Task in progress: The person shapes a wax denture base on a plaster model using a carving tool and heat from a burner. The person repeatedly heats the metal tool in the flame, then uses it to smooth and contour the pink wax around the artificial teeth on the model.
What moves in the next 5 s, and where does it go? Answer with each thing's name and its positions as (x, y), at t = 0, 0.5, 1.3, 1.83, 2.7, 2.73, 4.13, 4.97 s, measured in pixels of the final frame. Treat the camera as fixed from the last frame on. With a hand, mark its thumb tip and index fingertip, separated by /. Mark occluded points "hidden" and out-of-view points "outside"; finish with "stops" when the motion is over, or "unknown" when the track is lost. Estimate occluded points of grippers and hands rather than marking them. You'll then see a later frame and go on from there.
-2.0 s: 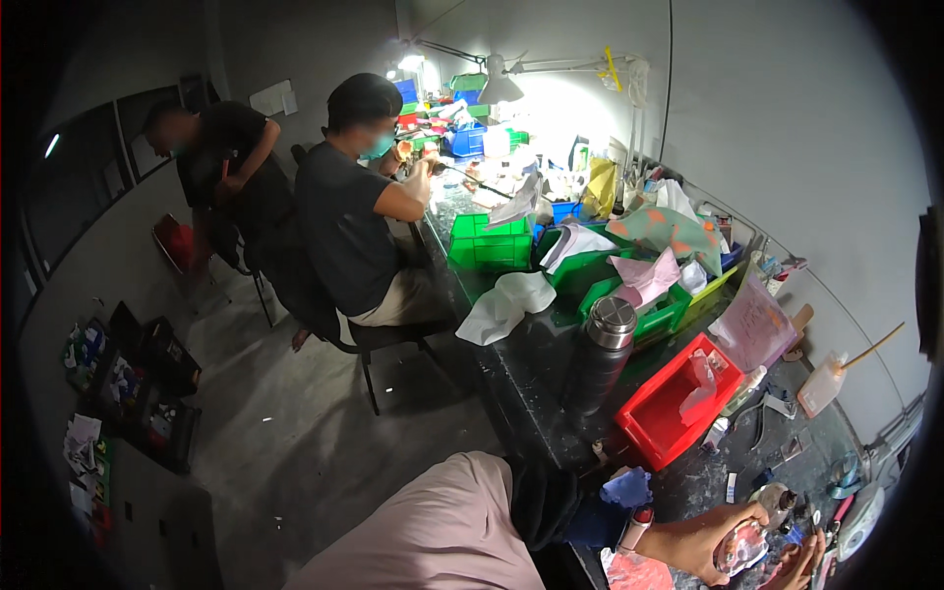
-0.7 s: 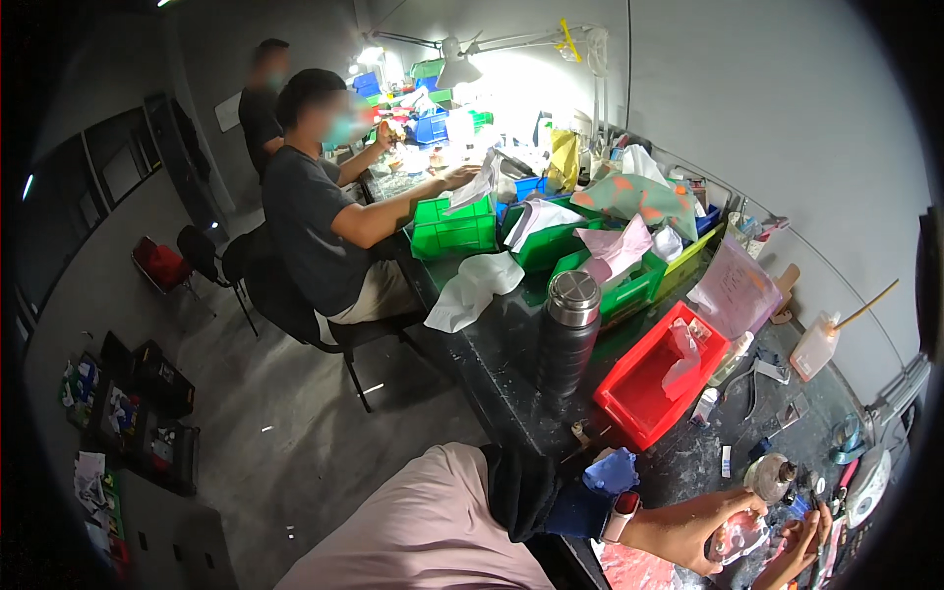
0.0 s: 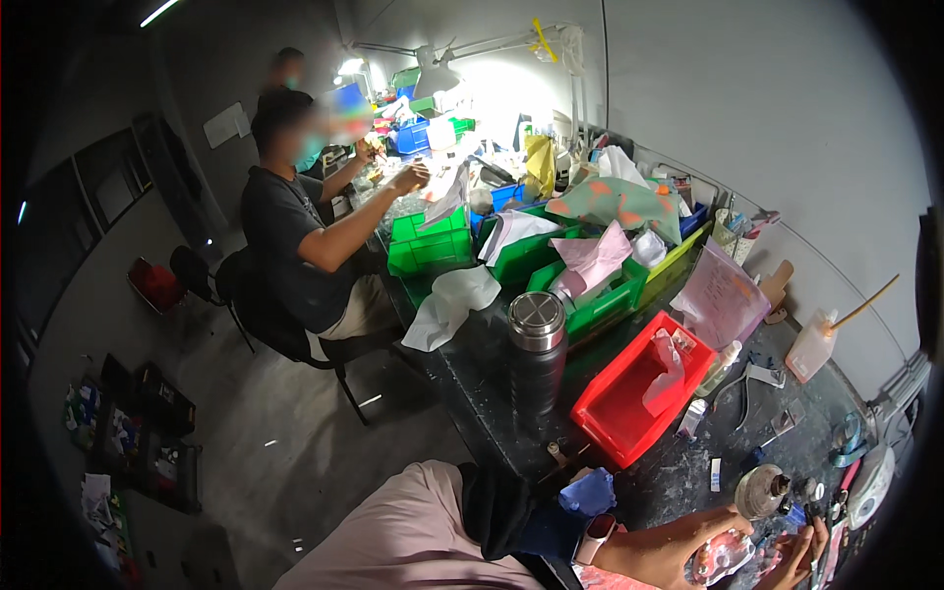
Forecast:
plaster dental model with pink wax denture: (720, 558) (721, 550) (721, 559) (721, 542) (727, 543) (728, 542) (699, 550) (699, 551)
metal wax knife: hidden hidden hidden (803, 543) (796, 529) (798, 529) outside outside
left hand: outside/(752, 539) (697, 579)/(750, 515) (691, 584)/(751, 526) (690, 580)/(742, 510) (708, 567)/(737, 495) (715, 555)/(735, 495) (712, 518)/(715, 537) (709, 517)/(711, 538)

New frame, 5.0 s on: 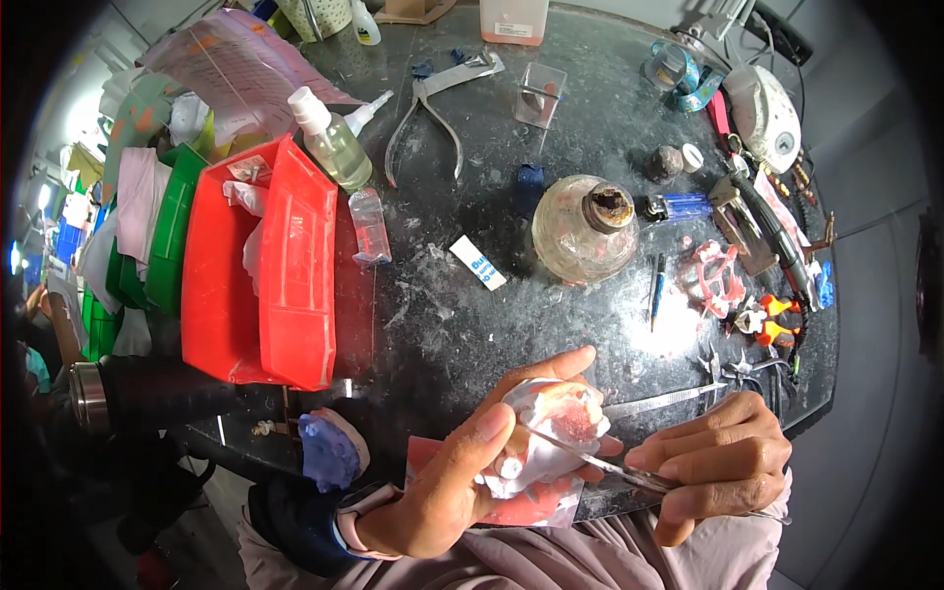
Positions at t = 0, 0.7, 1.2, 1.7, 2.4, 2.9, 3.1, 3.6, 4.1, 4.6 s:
metal wax knife: (649, 479) (659, 467) (654, 470) (655, 474) (668, 497) (667, 500) (666, 503) (677, 495) (666, 499) (661, 500)
left hand: (497, 398)/(564, 365) (489, 386)/(573, 381) (500, 401)/(573, 377) (504, 407)/(568, 372) (531, 460)/(554, 361) (533, 465)/(546, 349) (528, 468)/(544, 353) (527, 452)/(558, 372) (528, 446)/(567, 388) (528, 446)/(561, 386)
right hand: (640, 539)/(664, 497) (645, 510)/(674, 479) (639, 523)/(663, 488) (639, 530)/(667, 487) (650, 553)/(670, 511) (649, 554)/(671, 519) (646, 555)/(669, 519) (667, 549)/(690, 510) (649, 554)/(670, 518) (644, 557)/(665, 518)

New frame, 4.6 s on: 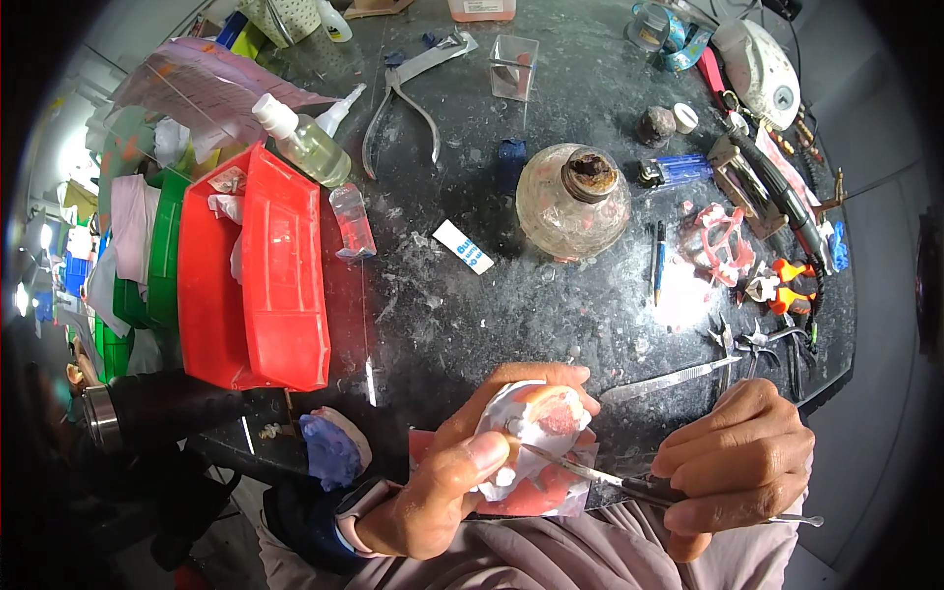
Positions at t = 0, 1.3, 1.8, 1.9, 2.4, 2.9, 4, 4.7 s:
plaster dental model with pink wax denture: (531, 432) (531, 412) (532, 404) (529, 406) (530, 410) (532, 416) (539, 429) (534, 429)
metal wax knife: (667, 496) (673, 504) (685, 490) (693, 488) (689, 486) (709, 455) (716, 463) (723, 459)
left hand: (514, 443)/(561, 371) (507, 445)/(525, 338) (511, 443)/(527, 334) (509, 444)/(525, 335) (503, 449)/(526, 337) (502, 452)/(531, 336) (504, 452)/(540, 341) (506, 456)/(544, 350)
right hand: (648, 558)/(670, 517) (639, 555)/(666, 516) (641, 543)/(676, 505) (645, 541)/(683, 503) (648, 533)/(691, 492) (702, 481)/(719, 444) (711, 486)/(722, 457) (722, 480)/(736, 446)

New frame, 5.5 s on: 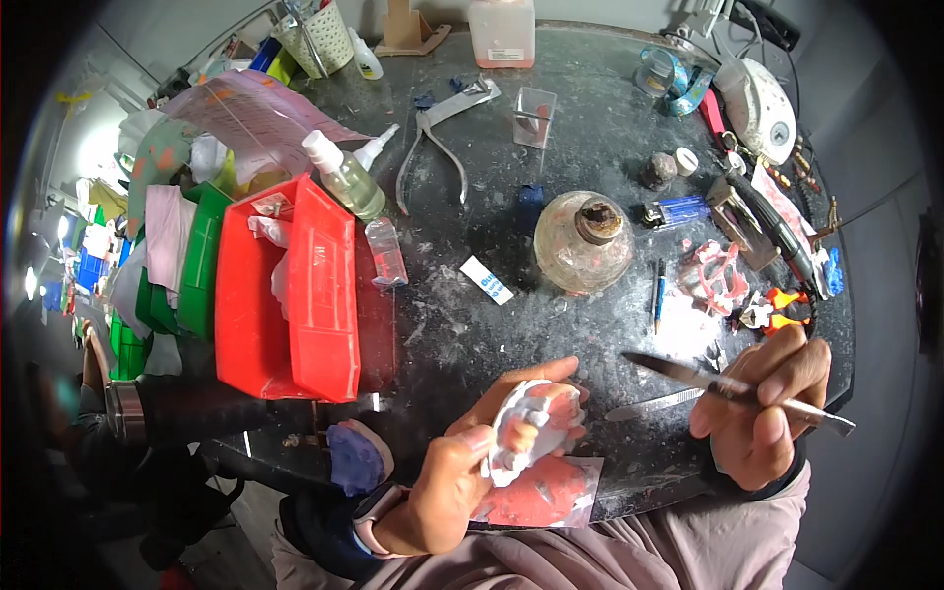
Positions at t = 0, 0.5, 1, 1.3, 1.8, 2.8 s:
plaster dental model with pink wax denture: (531, 428) (509, 423) (509, 422) (502, 422) (495, 418) (486, 441)
metal wax knife: (737, 391) (730, 372) (727, 382) (722, 381) (729, 370) (724, 364)
left hand: (490, 427)/(556, 373) (453, 375)/(551, 359) (447, 378)/(546, 356) (436, 374)/(545, 354) (404, 362)/(532, 349) (401, 362)/(529, 375)
right hand: (776, 425)/(770, 388) (763, 402)/(756, 364) (758, 413)/(752, 376) (752, 412)/(748, 375) (752, 401)/(749, 361) (747, 394)/(743, 354)

